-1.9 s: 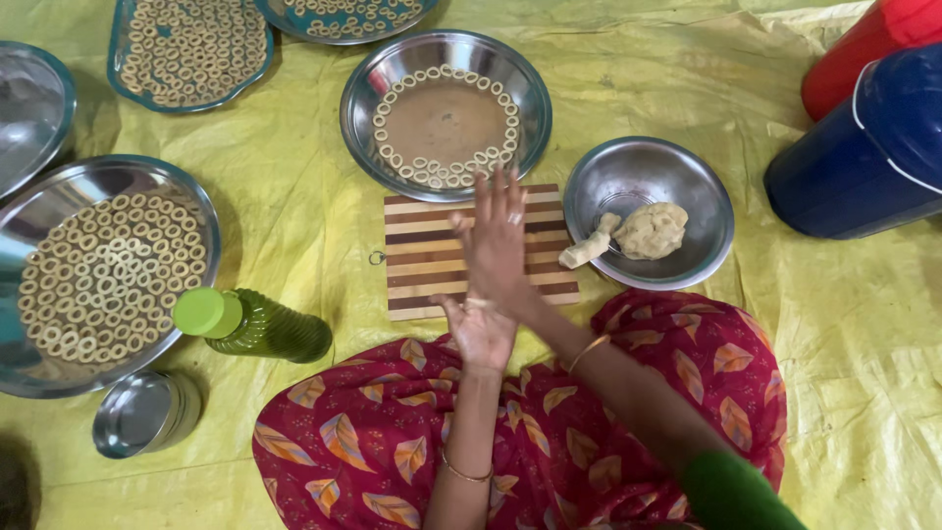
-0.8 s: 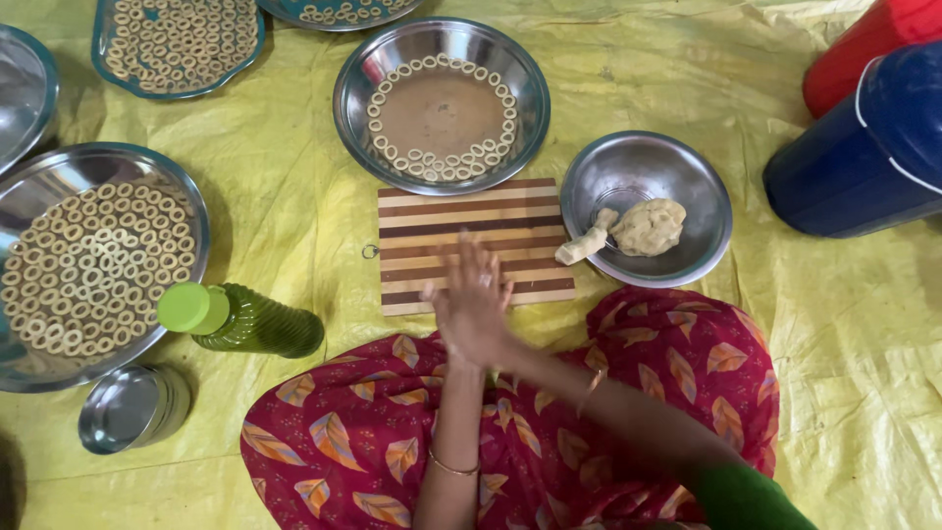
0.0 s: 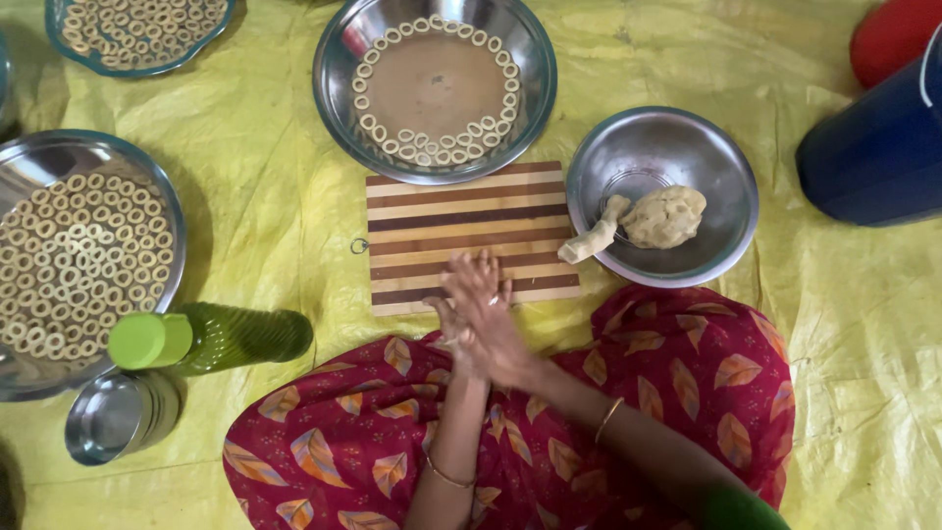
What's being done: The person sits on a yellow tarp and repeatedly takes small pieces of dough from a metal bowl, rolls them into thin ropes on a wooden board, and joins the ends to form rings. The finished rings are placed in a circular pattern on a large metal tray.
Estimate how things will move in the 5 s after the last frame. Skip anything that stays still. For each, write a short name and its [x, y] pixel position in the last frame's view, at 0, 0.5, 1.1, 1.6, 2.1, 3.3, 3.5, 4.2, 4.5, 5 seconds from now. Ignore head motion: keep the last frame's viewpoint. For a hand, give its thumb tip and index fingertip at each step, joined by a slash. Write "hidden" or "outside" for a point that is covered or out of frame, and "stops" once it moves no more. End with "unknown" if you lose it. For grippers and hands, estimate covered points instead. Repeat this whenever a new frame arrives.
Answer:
small dough piece (thin rope / ring): [509, 309] [526, 311] hidden hidden [491, 318] [504, 299] [496, 303] [476, 312] [491, 308] [518, 301]
left hand: [427, 302]/[455, 257] [467, 274]/[532, 264] [452, 290]/[488, 259] [473, 283]/[502, 255] [481, 280]/[510, 258] [472, 281]/[509, 261] [458, 307]/[488, 243] [466, 283]/[494, 253] [458, 285]/[493, 248] [474, 278]/[535, 264]
right hand: [437, 305]/[449, 258] [508, 239]/[520, 178] [485, 273]/[503, 225] [479, 263]/[510, 213] [477, 258]/[507, 206] [498, 250]/[526, 197] [457, 288]/[496, 246] [467, 280]/[482, 235] [477, 269]/[507, 244] [522, 236]/[542, 187]

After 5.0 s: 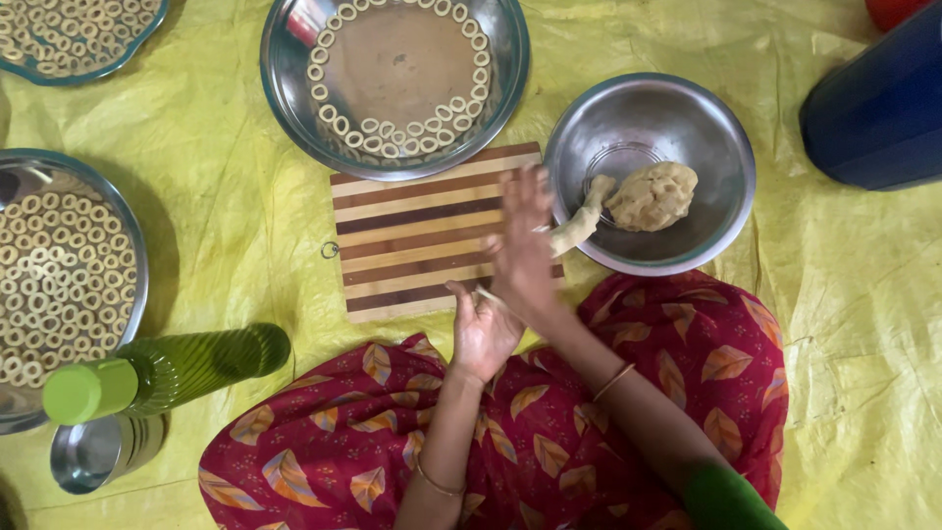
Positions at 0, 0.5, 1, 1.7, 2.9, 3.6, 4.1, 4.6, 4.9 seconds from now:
small dough piece (thin rope / ring): [493, 299] [479, 302] [466, 304] [512, 296] [446, 275] [504, 254] [491, 253] [485, 261] [493, 265]
left hand: [449, 275]/[515, 254] [432, 285]/[473, 244] [430, 278]/[488, 256] [450, 277]/[521, 252] [378, 274]/[438, 221] [495, 277]/[506, 273] [479, 270]/[486, 257] [478, 270]/[480, 263] [485, 276]/[488, 267]
right hand: [488, 234]/[509, 177] [445, 262]/[464, 213] [452, 256]/[464, 205] [528, 199]/[558, 152] [486, 249]/[473, 256] [512, 241]/[508, 232] [505, 251]/[500, 242] [507, 259]/[510, 253] [503, 264]/[505, 262]

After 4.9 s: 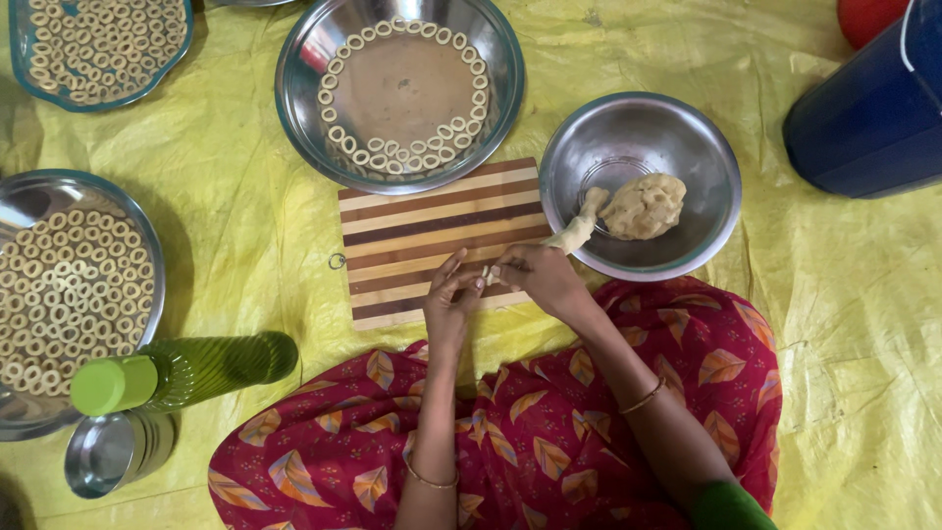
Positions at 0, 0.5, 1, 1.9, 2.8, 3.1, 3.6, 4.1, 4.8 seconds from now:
small dough piece (thin rope / ring): [489, 274] [492, 275] [488, 279] [480, 284] [474, 282] [467, 284] [461, 281] [459, 247] [394, 122]
left hand: [482, 285]/[484, 277] [494, 288]/[492, 278] [490, 288]/[488, 280] [476, 282]/[475, 284] [471, 285]/[473, 281] [460, 284]/[466, 281] [459, 281]/[457, 274] [444, 270]/[453, 266] [436, 265]/[450, 265]
right hand: [498, 272]/[500, 271] [500, 268]/[503, 270] [535, 240]/[526, 240] [553, 231]/[551, 220] [488, 287]/[477, 273] [480, 288]/[478, 274] [475, 286]/[475, 273] [469, 246]/[474, 234] [388, 116]/[389, 112]

